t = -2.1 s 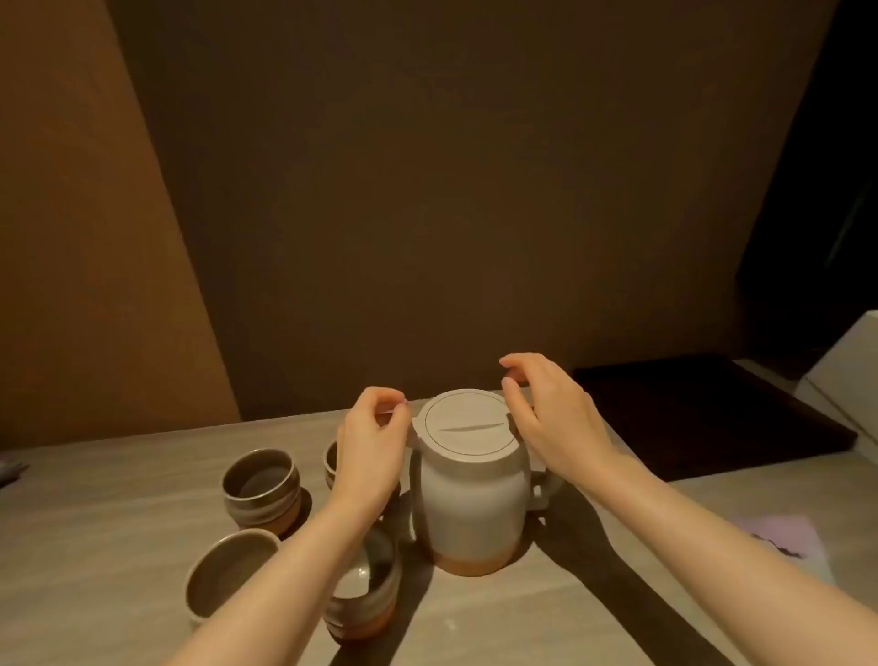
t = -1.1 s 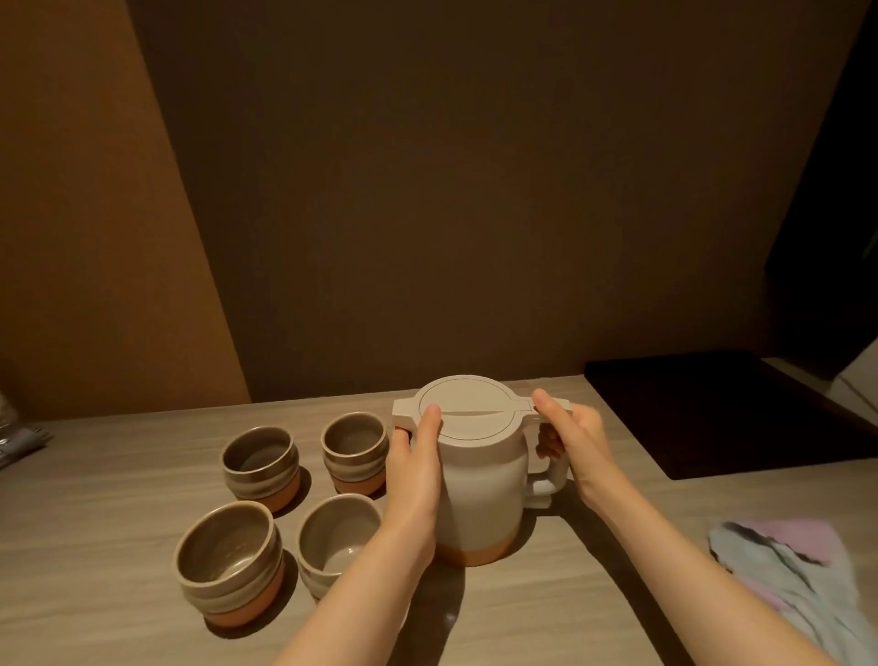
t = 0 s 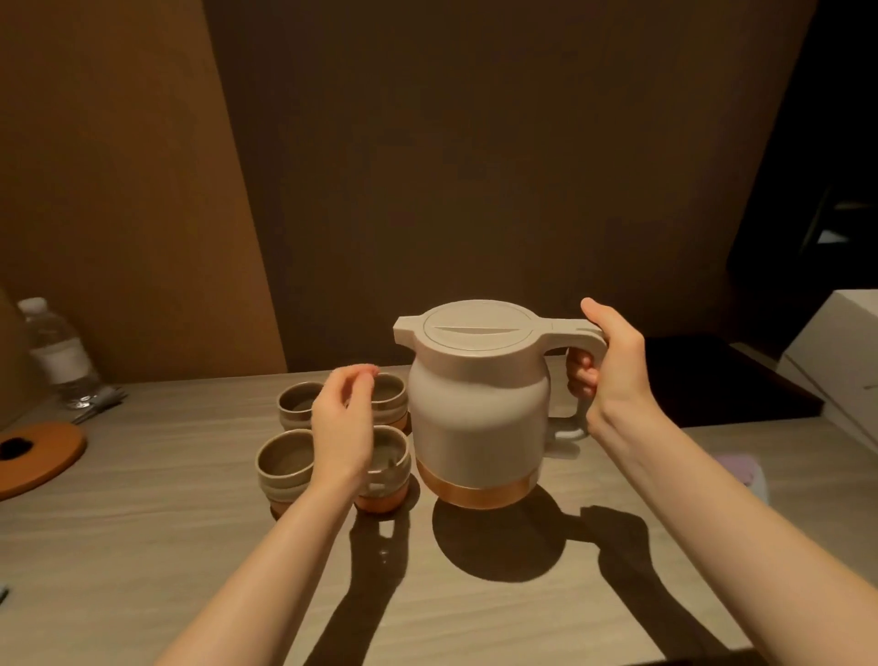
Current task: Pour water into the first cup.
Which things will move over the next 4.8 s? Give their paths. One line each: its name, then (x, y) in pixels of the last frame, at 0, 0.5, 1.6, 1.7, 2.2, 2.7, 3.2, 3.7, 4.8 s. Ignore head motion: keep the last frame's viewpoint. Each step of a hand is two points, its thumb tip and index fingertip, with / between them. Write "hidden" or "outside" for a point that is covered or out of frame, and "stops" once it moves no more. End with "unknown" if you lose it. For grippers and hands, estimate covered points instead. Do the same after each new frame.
white kettle with orange base: (480, 404) (487, 418) (475, 450) (472, 453) (471, 470) (476, 493) (480, 510) stops
ribbed ceramic cup: (384, 470) (377, 464) (344, 414) (346, 415) (348, 415) (351, 445) (356, 475) (356, 485) (353, 495)
left hand: (362, 369)/(376, 362) (416, 484)/(344, 434) (381, 452)/(329, 378) (379, 456)/(332, 377) (373, 461)/(342, 370) (380, 489)/(345, 398) (386, 518)/(343, 427) (389, 530)/(343, 439) (391, 535)/(332, 449)
right hand: (583, 300)/(576, 341) (587, 317)/(578, 351) (568, 339)/(568, 376) (565, 339)/(565, 379) (552, 346)/(553, 392) (539, 358)/(553, 411) (531, 375)/(543, 425) (526, 375)/(537, 423) (516, 373)/(528, 420)

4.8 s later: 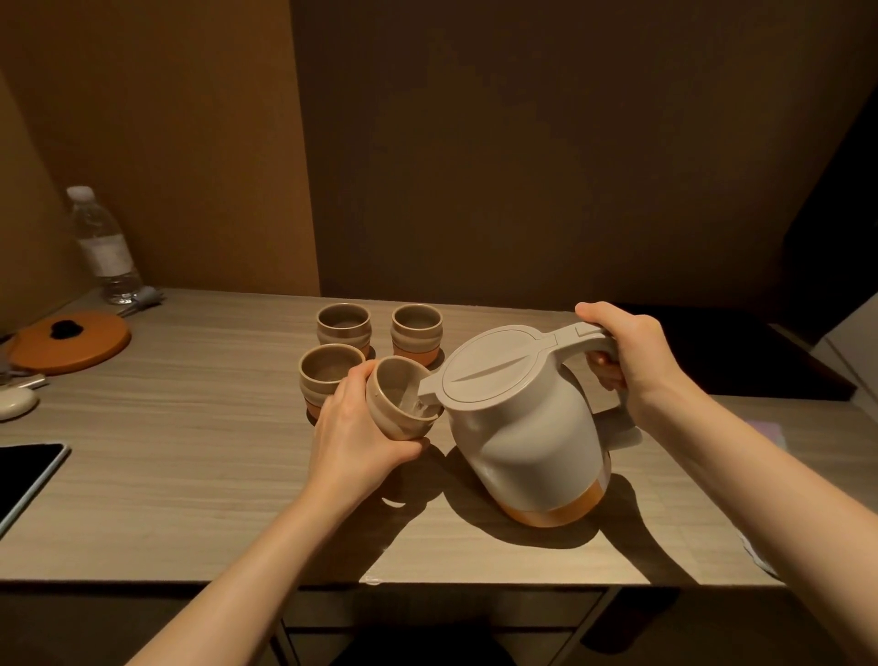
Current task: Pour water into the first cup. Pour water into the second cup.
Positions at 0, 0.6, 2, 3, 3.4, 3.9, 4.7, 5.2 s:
white kettle with orange base: (524, 427) (523, 427) (533, 429) (542, 414) (545, 414) (542, 412) (539, 413) (532, 411)
ribbed ceramic cup: (401, 401) (390, 406) (419, 410) (457, 363) (452, 356) (451, 356) (426, 362) (426, 362)
left hand: (429, 444)/(380, 359) (431, 449)/(376, 366) (454, 455)/(396, 378) (463, 400)/(400, 351) (451, 392)/(392, 351) (455, 393)/(397, 351) (408, 409)/(371, 345) (369, 391)/(296, 345)
right hand: (576, 303)/(585, 348) (570, 302)/(582, 349) (599, 313)/(602, 358) (634, 327)/(626, 358) (636, 332)/(632, 363) (633, 331)/(631, 366) (628, 326)/(628, 365) (616, 311)/(605, 356)

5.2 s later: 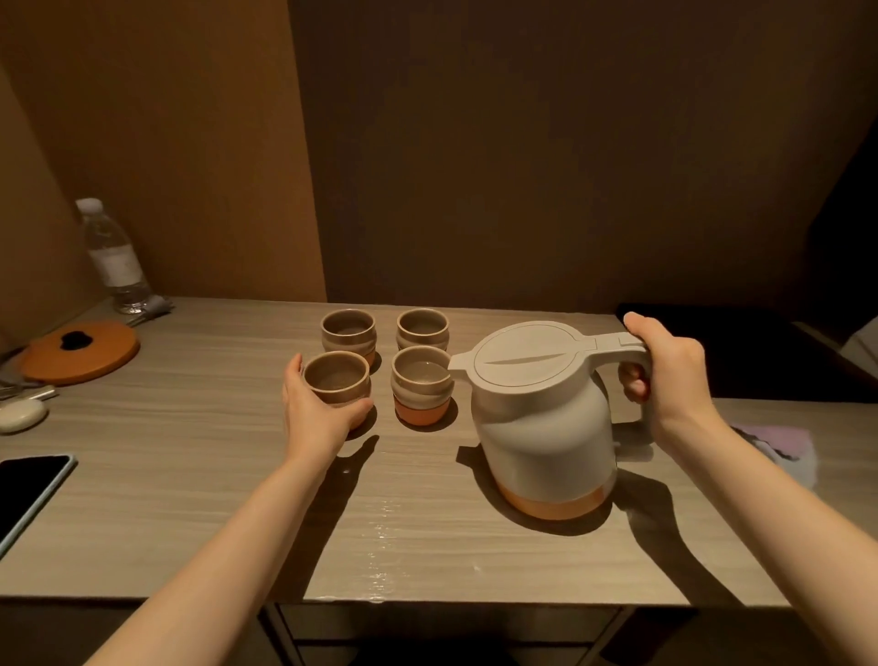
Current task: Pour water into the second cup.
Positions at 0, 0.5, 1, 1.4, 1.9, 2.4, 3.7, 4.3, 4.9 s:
white kettle with orange base: (540, 420) (539, 419) (535, 416) (533, 418) (530, 415) (525, 414) (519, 414) (513, 413) (509, 413)
ribbed ceramic cup: (338, 386) (338, 386) (332, 387) (350, 384) (409, 402) (407, 390) (402, 390) (394, 394) (392, 398)
left hand: (373, 400)/(299, 353) (375, 403)/(315, 365) (368, 403)/(308, 366) (392, 412)/(328, 355) (446, 442)/(391, 369) (441, 430)/(390, 356) (431, 432)/(389, 349) (426, 435)/(385, 357) (423, 439)/(380, 362)
right hand: (628, 314)/(617, 362) (622, 312)/(606, 363) (616, 307)/(591, 352) (607, 312)/(597, 359) (598, 307)/(594, 356) (589, 303)/(586, 356) (572, 299)/(576, 352) (559, 295)/(568, 350) (552, 292)/(562, 347)

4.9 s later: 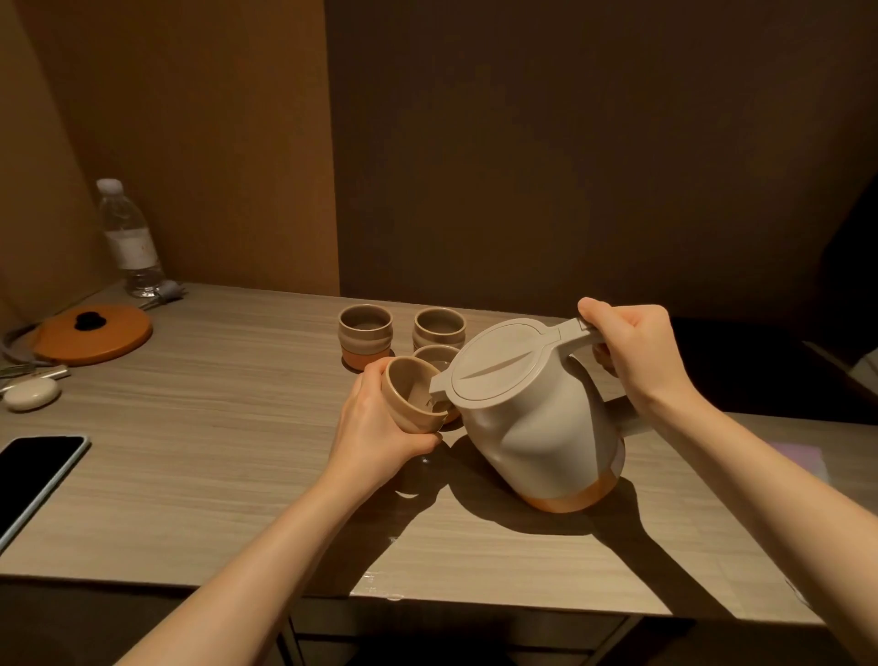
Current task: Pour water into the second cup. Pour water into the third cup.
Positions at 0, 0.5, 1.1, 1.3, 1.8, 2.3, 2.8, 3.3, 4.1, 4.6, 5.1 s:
white kettle with orange base: (535, 416) (533, 416) (529, 416) (529, 415) (525, 415) (523, 416) (524, 416) (532, 416) (556, 422) stops
ribbed ceramic cup: (414, 395) (411, 397) (409, 400) (409, 401) (405, 403) (404, 405) (403, 405) (411, 407) (433, 410) (392, 393) (366, 381)
left hand: (444, 438)/(403, 359) (442, 442)/(400, 362) (441, 443)/(397, 365) (441, 444)/(397, 366) (439, 445)/(393, 367) (436, 446)/(391, 368) (439, 446)/(391, 369) (449, 447)/(398, 372) (476, 451)/(419, 379) (435, 428)/(377, 365) (407, 400)/(347, 359)
right hand: (584, 297)/(592, 353) (577, 297)/(586, 352) (571, 295)/(585, 351) (570, 295)/(583, 349) (562, 295)/(579, 349) (558, 295)/(574, 351) (558, 296)/(574, 350) (579, 300)/(592, 356) (633, 320)/(626, 368) (652, 323)/(636, 361) (646, 322)/(641, 365)

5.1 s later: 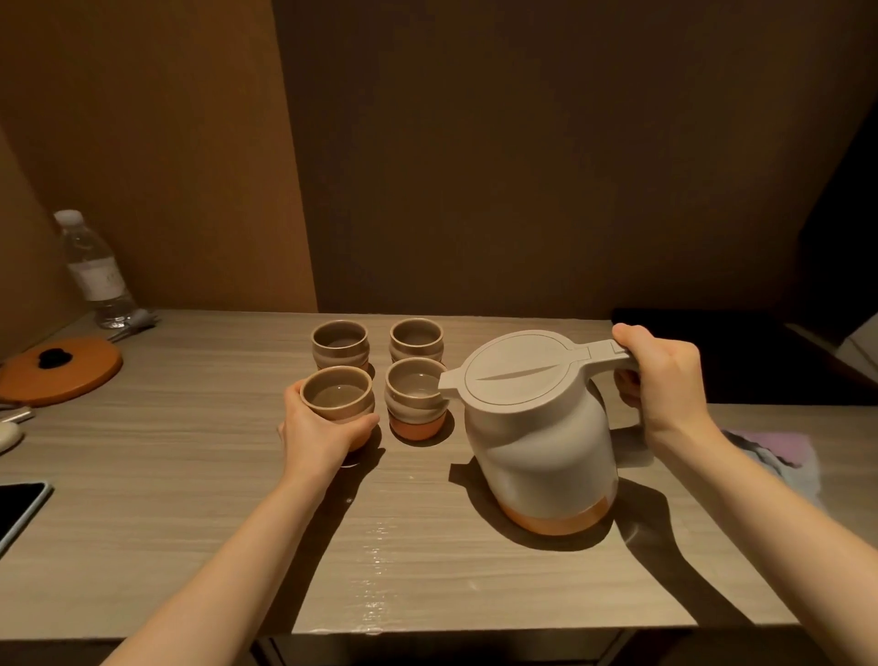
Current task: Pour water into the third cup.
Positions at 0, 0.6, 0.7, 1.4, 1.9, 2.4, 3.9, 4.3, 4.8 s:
white kettle with orange base: (538, 431) (539, 431) (539, 432) (541, 428) (538, 422) (541, 425) (522, 453) (510, 460) (496, 458)
ribbed ceramic cup: (416, 341) (416, 341) (416, 341) (416, 341) (421, 340) (421, 338) (351, 396) (358, 449) (363, 453)
left hand: (382, 419)/(319, 380) (381, 415)/(309, 368) (381, 403)/(302, 358) (435, 345)/(403, 310) (442, 356)/(403, 321) (443, 353)/(401, 323) (389, 401)/(336, 342) (397, 470)/(346, 401) (402, 475)/(356, 406)
right hand: (616, 323)/(613, 369) (620, 325)/(620, 370) (621, 327)/(620, 369) (617, 323)/(619, 364) (615, 321)/(625, 368) (619, 327)/(625, 371) (607, 344)/(603, 382) (585, 346)/(582, 380) (557, 335)/(561, 378)

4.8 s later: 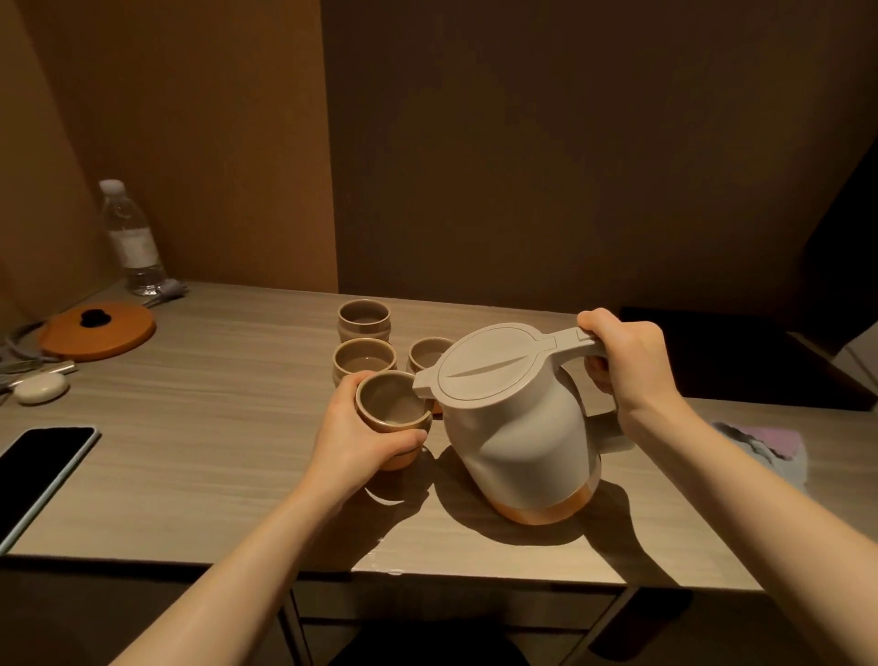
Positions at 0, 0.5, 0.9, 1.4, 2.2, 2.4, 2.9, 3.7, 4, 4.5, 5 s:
white kettle with orange base: (516, 423) (507, 422) (505, 420) (498, 419) (488, 416) (488, 416) (485, 415) stops
ribbed ceramic cup: (392, 415) (381, 396) (378, 394) (377, 394) (369, 399) (368, 400) (367, 402) (366, 405) stops
left hand: (428, 436)/(386, 373) (417, 430)/(378, 362) (412, 430)/(374, 359) (410, 431)/(373, 360) (402, 438)/(366, 367) (403, 438)/(365, 369) (402, 438)/(365, 370) (399, 440)/(363, 373) (398, 442)/(362, 374) (393, 445)/(359, 376) (392, 447)/(358, 379)
right hand: (579, 316)/(580, 354) (567, 308)/(577, 353) (558, 305)/(563, 350) (542, 302)/(547, 344) (524, 296)/(536, 342) (522, 295)/(539, 342) (518, 294)/(537, 340) (509, 295)/(524, 339) (506, 294)/(522, 338) (498, 295)/(512, 341) (492, 295)/(511, 339)

